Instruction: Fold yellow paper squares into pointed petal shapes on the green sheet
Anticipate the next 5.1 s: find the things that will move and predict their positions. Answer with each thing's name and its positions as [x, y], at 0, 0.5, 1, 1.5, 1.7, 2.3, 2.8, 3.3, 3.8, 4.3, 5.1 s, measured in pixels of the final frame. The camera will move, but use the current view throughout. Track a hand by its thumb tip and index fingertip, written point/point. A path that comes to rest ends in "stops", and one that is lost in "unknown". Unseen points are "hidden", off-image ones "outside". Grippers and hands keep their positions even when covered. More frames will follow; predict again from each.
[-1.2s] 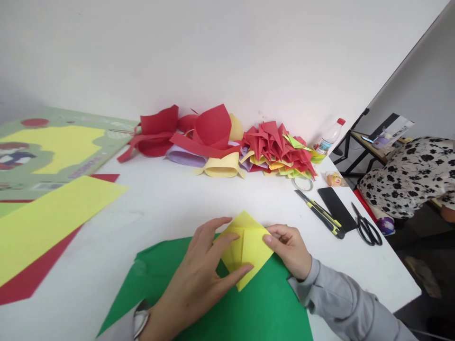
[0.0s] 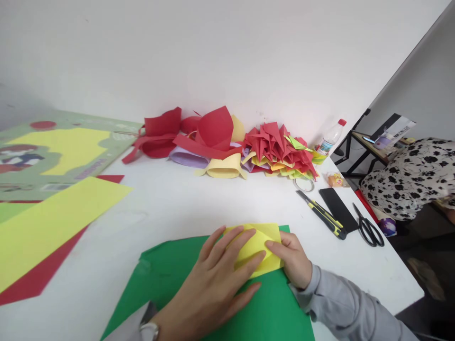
folded yellow paper square: [255, 249] [251, 255] [251, 252] [245, 246] [251, 238] [254, 230] [236, 208] [258, 228] [251, 261] [250, 261] [246, 265]
left hand: [252, 270]/[265, 255] [243, 257]/[251, 241] [230, 238]/[235, 215] [227, 235]/[236, 223] [235, 245]/[240, 225] [241, 254]/[238, 214] [214, 240]/[222, 209] [248, 282]/[271, 280] [239, 242]/[245, 234] [230, 249]/[236, 240] [231, 268]/[254, 259]
right hand: [264, 244]/[253, 244] [259, 262]/[248, 256] [266, 246]/[256, 244] [266, 245]/[270, 227] [271, 236]/[281, 230] [269, 241]/[269, 217] [273, 231]/[273, 218] [272, 234]/[265, 220] [266, 251]/[254, 231] [261, 251]/[259, 231] [257, 259]/[252, 248]

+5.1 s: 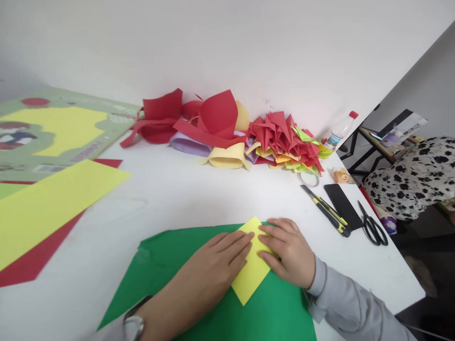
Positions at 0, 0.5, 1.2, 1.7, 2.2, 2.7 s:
folded yellow paper square: [249, 259] [250, 256] [250, 249] stops
left hand: [233, 261]/[256, 252] [233, 258]/[258, 249] [232, 273]/[245, 243] [216, 242]/[239, 234] [216, 241]/[238, 234] [223, 277]/[243, 279]
right hand: [260, 253]/[255, 241] [258, 248]/[255, 237] [275, 271]/[261, 247] [287, 254]/[265, 247] [281, 256]/[265, 248] [276, 249]/[263, 249]

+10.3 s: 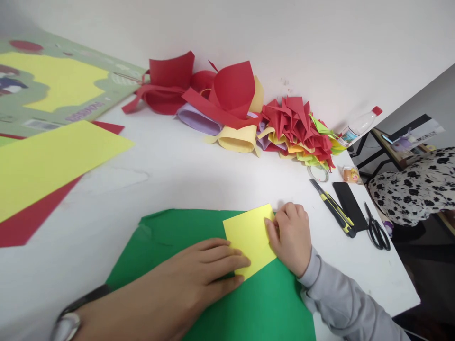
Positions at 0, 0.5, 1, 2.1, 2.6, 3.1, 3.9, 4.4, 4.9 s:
right hand: [268, 219]/[273, 225] [267, 219]/[273, 225] [266, 220]/[272, 223] [273, 227]/[275, 229] [271, 227]/[275, 229] [272, 226]/[281, 221] [270, 232]/[278, 223] [268, 238]/[273, 225] [274, 233]/[276, 225]

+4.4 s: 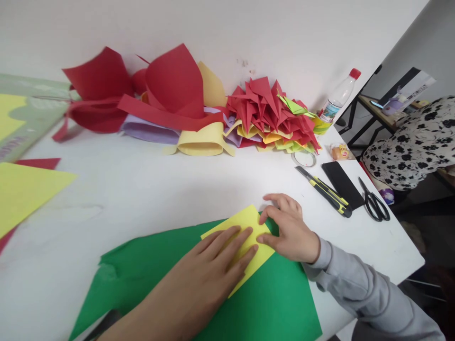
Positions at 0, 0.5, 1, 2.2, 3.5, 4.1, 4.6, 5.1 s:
left hand: [240, 272]/[258, 252] [240, 278]/[253, 261] [235, 299]/[235, 301] [223, 305]/[247, 287] [230, 304]/[243, 293] [238, 287]/[253, 275] [239, 295]/[254, 274] [254, 280]/[262, 257]
right hand: [258, 239]/[260, 225] [264, 232]/[264, 224] [266, 228]/[267, 225] [253, 255]/[263, 227] [260, 234]/[263, 218] [260, 236]/[261, 219] [260, 236]/[261, 219] [254, 245]/[260, 219]

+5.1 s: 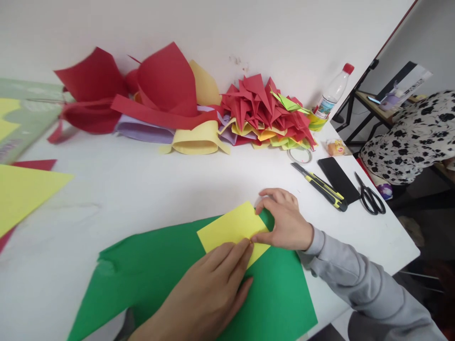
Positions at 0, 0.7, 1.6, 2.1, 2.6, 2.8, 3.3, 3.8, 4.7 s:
folded yellow paper square: [237, 240] [236, 240] [233, 239] [236, 241] [236, 239] [236, 237] [234, 239] [241, 227] [236, 241]
left hand: [250, 274]/[258, 252] [243, 273]/[252, 262] [232, 303]/[235, 299] unknown
right hand: [250, 240]/[256, 215] [250, 240]/[256, 215] [250, 242]/[255, 215] [254, 234]/[257, 215] [260, 227]/[260, 212] [254, 233]/[258, 213] [267, 218]/[263, 212] [254, 222]/[250, 211] [253, 220]/[258, 209]

